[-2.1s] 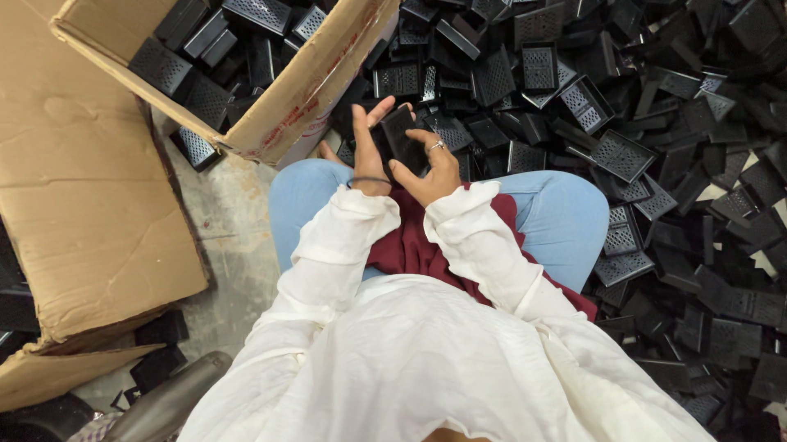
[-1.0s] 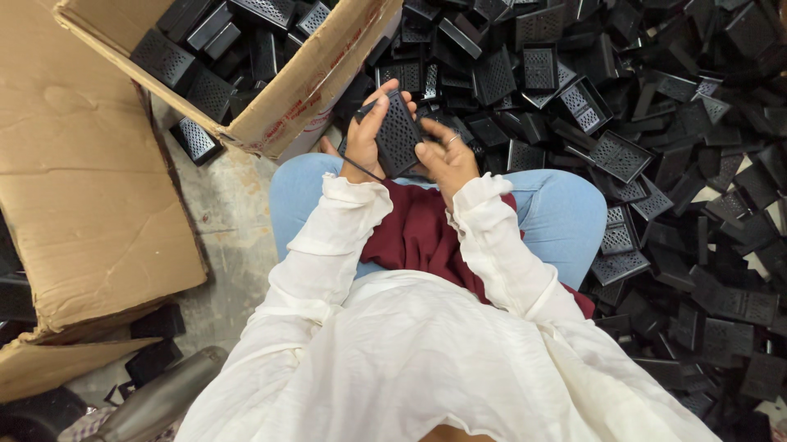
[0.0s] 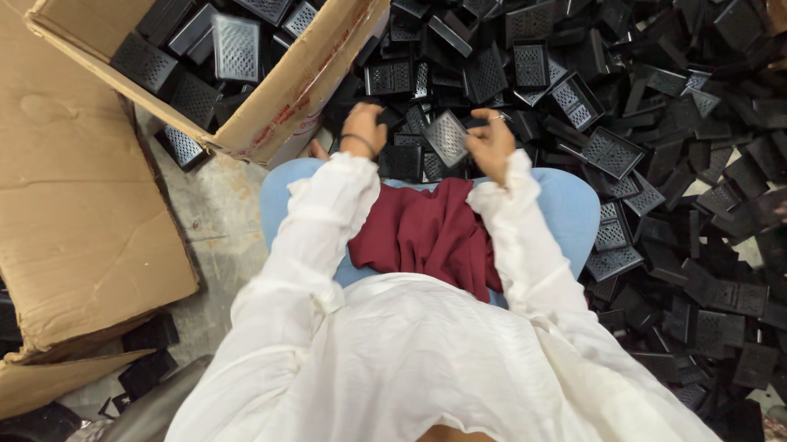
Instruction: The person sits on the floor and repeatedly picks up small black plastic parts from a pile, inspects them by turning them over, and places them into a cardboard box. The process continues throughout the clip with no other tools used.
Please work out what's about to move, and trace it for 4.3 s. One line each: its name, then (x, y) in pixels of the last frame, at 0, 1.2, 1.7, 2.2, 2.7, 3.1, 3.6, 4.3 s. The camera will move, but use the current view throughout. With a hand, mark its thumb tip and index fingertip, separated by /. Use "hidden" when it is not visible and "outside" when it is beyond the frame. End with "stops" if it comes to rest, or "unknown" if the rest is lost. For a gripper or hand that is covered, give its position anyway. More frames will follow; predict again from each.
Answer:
black perforated plastic case: (384, 119) (375, 96) (394, 128) (392, 154) (395, 150) (388, 148) (400, 126) (223, 11)
black perforated plastic cover: (448, 138) (413, 129) hidden hidden hidden hidden hidden hidden
left hand: (385, 122)/(381, 108) (376, 96)/(363, 85) (360, 108)/(369, 95) (355, 116)/(388, 104) (336, 112)/(391, 103) (385, 121)/(388, 99) (407, 153)/(401, 135) (382, 133)/(384, 138)
right hand: (461, 138)/(467, 123) (410, 152)/(420, 121) (407, 153)/(415, 125) (392, 180)/(398, 146) (388, 175)/(399, 136) (391, 168)/(399, 134) (426, 152)/(429, 136) (398, 166)/(410, 151)

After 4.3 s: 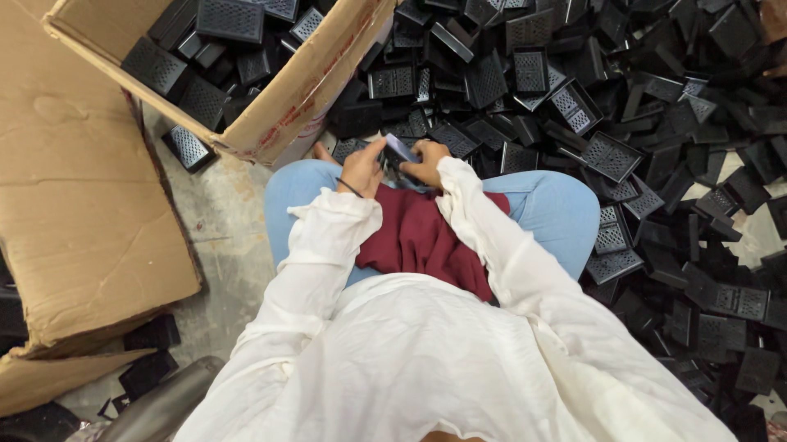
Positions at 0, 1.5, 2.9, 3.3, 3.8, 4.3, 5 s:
black perforated plastic case: (397, 153) (400, 135) hidden hidden hidden hidden hidden
black perforated plastic case: hidden hidden (472, 91) (474, 122) (462, 133) (406, 147) (398, 146)
left hand: (384, 137)/(386, 142) (339, 108)/(388, 96) unknown
right hand: (400, 170)/(411, 156) (402, 162)/(412, 130) (463, 85)/(478, 67) (484, 109)/(489, 94) (453, 149)/(471, 127) (401, 170)/(416, 137) (397, 175)/(405, 137)

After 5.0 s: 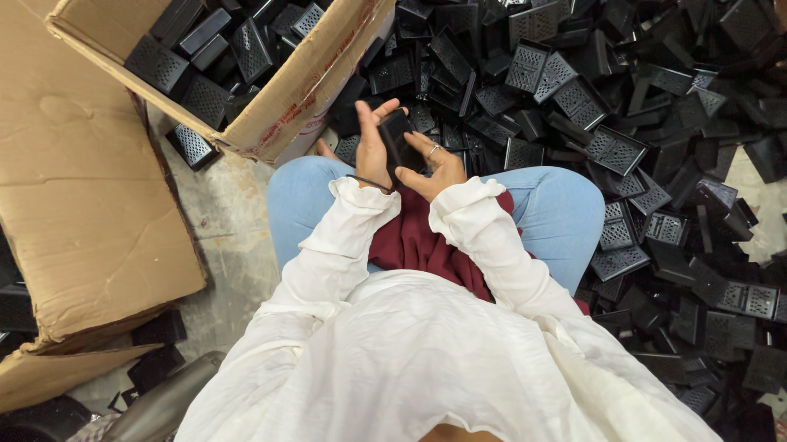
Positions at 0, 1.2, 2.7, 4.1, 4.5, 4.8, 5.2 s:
black perforated plastic case: hidden (415, 150) (431, 129) (398, 135) (311, 60) outside hidden
left hand: (369, 109)/(397, 103) (338, 21)/outside (410, 105)/(396, 102) (395, 120)/(399, 116) outside (380, 108)/(383, 107) (361, 119)/(341, 108)
right hand: (400, 171)/(408, 134) (423, 150)/(424, 132) (431, 146)/(449, 111) (426, 151)/(423, 143) (444, 97)/(450, 83) (438, 106)/(442, 92) (409, 119)/(417, 116)

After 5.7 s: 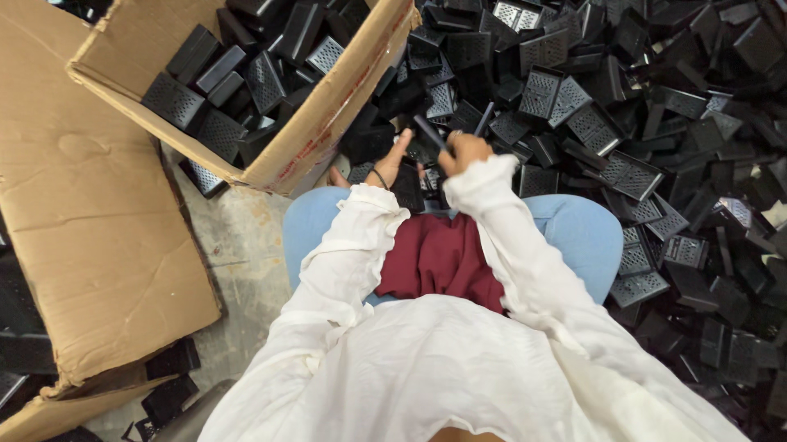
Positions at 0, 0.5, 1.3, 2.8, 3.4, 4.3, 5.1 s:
black perforated plastic case: (396, 153) (406, 160) (411, 166) (310, 64) hidden hidden hidden
black perforated plastic case: hidden hidden hidden hidden (402, 175) (415, 161) (407, 160)
left hand: (404, 133)/(412, 152) (360, 133)/(403, 129) (365, 134)/(409, 127) (327, 99)/(347, 107) (398, 143)/(411, 152) (393, 134)/(413, 130) (411, 144)/(405, 122)
right hand: (441, 165)/(446, 159) (409, 178)/(419, 152) (406, 187)/(414, 157) (439, 137)/(448, 121) (417, 191)/(418, 178) (411, 168)/(421, 148) (400, 182)/(410, 159)

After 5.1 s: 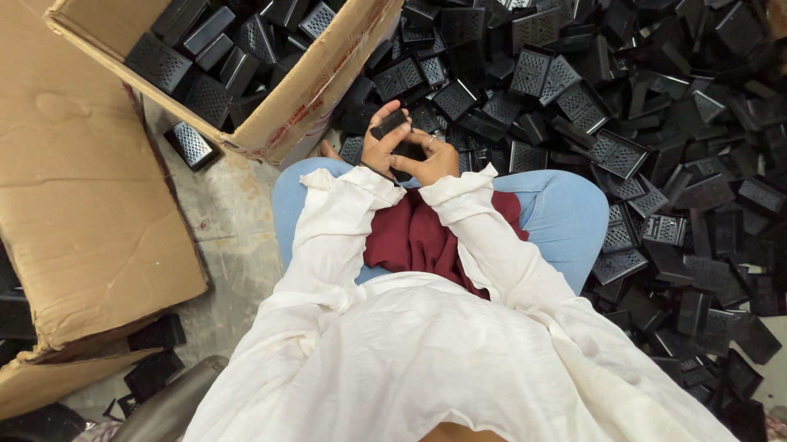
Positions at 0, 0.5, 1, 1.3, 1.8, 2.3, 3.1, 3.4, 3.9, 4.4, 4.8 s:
black perforated plastic case: (398, 141) (390, 135) (190, 4) (198, 44) (198, 44) (198, 44) (198, 44) (198, 44) (198, 44) hidden hidden
black perforated plastic case: hidden hidden hidden (410, 153) (395, 150) (422, 125) (412, 134) (408, 128) (391, 137) (190, 66) (190, 66)
black perforated plastic case: hidden hidden hidden hidden hidden hidden hidden hidden hidden (451, 104) (385, 140)
left hand: (403, 123)/(396, 102) (384, 115)/(384, 92) outside (414, 126)/(380, 114) (390, 114)/(389, 108) (406, 103)/(407, 107) (355, 94)/(404, 87) (408, 109)/(401, 84) (384, 110)/(390, 79) (363, 92)/(399, 110) (390, 119)/(384, 108)
right hand: (392, 161)/(401, 138) (419, 145)/(415, 135) (476, 133)/(480, 121) (419, 161)/(420, 154) (479, 119)/(485, 106) (407, 143)/(438, 101) (403, 160)/(414, 124) (397, 161)/(410, 121) (417, 156)/(408, 148) (435, 121)/(442, 108) (417, 147)/(417, 143)

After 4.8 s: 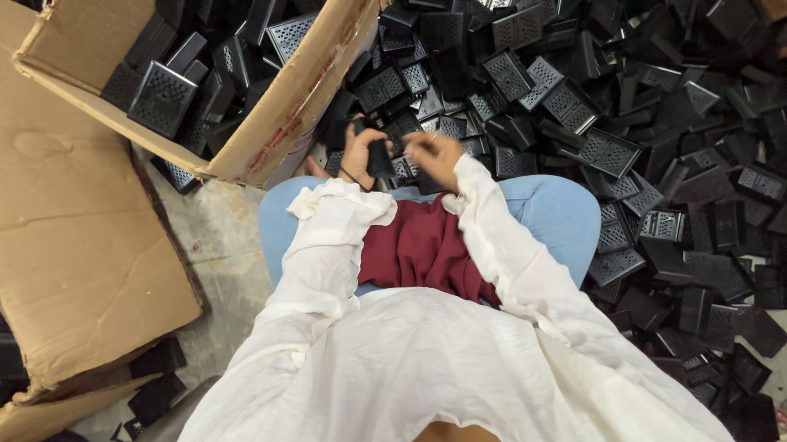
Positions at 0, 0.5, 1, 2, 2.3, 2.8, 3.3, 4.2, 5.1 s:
black perforated plastic case: (375, 147) (383, 156) (403, 136) (381, 138) (395, 120) hidden hidden hidden hidden
black perforated plastic case: hidden hidden hidden hidden hidden hidden (393, 155) (395, 154) (355, 129)
left hand: (379, 127)/(373, 115) (389, 117)/(391, 116) (378, 115)/(395, 114) (368, 110)/(375, 91) (395, 137)/(399, 128) (333, 47)/(347, 67) (396, 132)/(406, 133) (366, 113)/(398, 111) (342, 102)/(344, 97)
right hand: (407, 154)/(408, 149) (436, 121)/(443, 112) (394, 158)/(418, 117) (411, 153)/(401, 143) (423, 143)/(418, 135) (381, 175)/(399, 156) (402, 169)/(403, 163) (407, 125)/(409, 113) (411, 115)/(417, 88)

